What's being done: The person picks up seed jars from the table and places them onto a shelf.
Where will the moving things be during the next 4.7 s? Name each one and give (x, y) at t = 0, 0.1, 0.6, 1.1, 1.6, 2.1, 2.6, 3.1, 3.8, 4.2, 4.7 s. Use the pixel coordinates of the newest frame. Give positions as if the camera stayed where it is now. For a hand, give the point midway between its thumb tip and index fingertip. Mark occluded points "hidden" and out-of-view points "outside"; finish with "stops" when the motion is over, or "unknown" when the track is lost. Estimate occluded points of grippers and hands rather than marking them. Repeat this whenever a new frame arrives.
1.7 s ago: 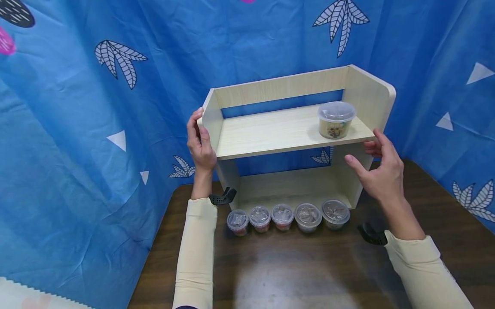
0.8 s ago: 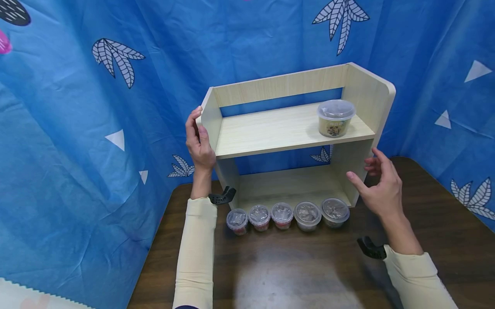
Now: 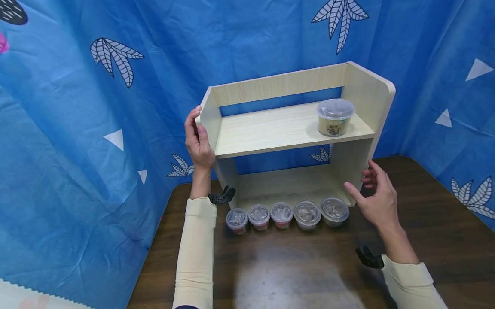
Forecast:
right hand: (361, 172) (361, 173) (358, 181) (355, 188) (353, 193) (350, 195) (348, 197) (347, 200) (343, 204) (341, 205) (339, 207)

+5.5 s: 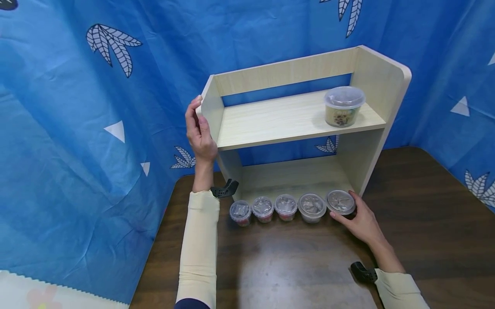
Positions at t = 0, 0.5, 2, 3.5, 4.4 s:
plastic seed jar with clear lid: (340, 204) (340, 204) (347, 192) (346, 178) (343, 171)
right hand: (344, 203) (344, 203) (351, 191) (350, 173) (346, 166)

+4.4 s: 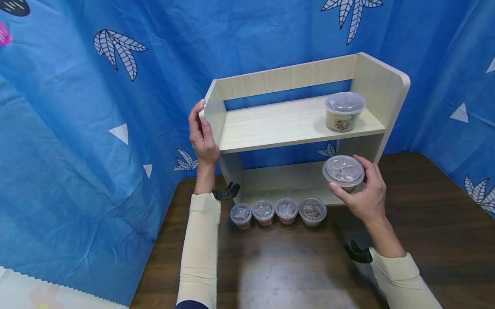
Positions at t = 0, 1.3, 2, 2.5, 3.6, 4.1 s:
plastic seed jar with clear lid: (343, 174) (338, 165) (335, 160) (335, 156) (333, 148) (331, 146)
right hand: (346, 170) (341, 161) (338, 157) (337, 153) (335, 143) (333, 140)

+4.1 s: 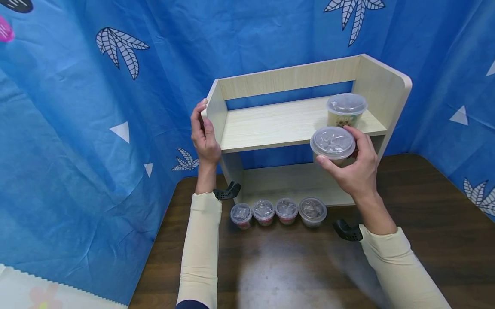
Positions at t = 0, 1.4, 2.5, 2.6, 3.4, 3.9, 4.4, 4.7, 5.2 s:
plastic seed jar with clear lid: (333, 147) (328, 138) (324, 133) (324, 133) (319, 129) (316, 128) (312, 126) (310, 126) (304, 124)
right hand: (335, 141) (330, 131) (327, 126) (326, 125) (322, 121) (319, 119) (314, 117) (312, 117) (306, 116)

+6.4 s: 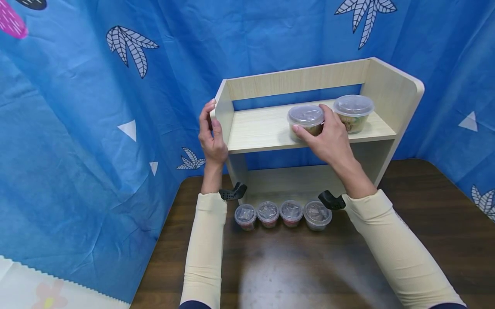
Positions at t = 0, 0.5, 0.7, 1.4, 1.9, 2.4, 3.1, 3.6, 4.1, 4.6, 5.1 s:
right hand: (309, 115) (308, 113) (308, 113) (307, 112) (307, 112) (308, 115) (321, 127) (326, 137) (332, 150) (333, 158) (336, 167)

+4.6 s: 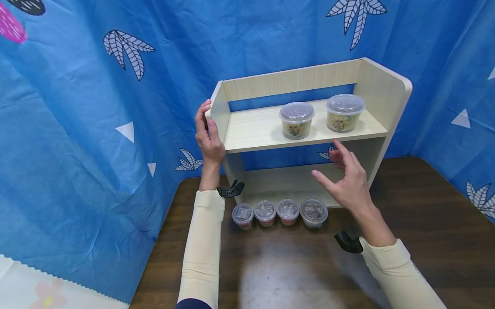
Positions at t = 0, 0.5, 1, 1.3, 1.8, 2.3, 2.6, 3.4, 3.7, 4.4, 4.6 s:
right hand: (326, 157) (329, 166) (331, 175) (331, 179) (331, 185) (331, 188) (331, 190) (329, 197) (327, 199) (325, 203) (325, 204)

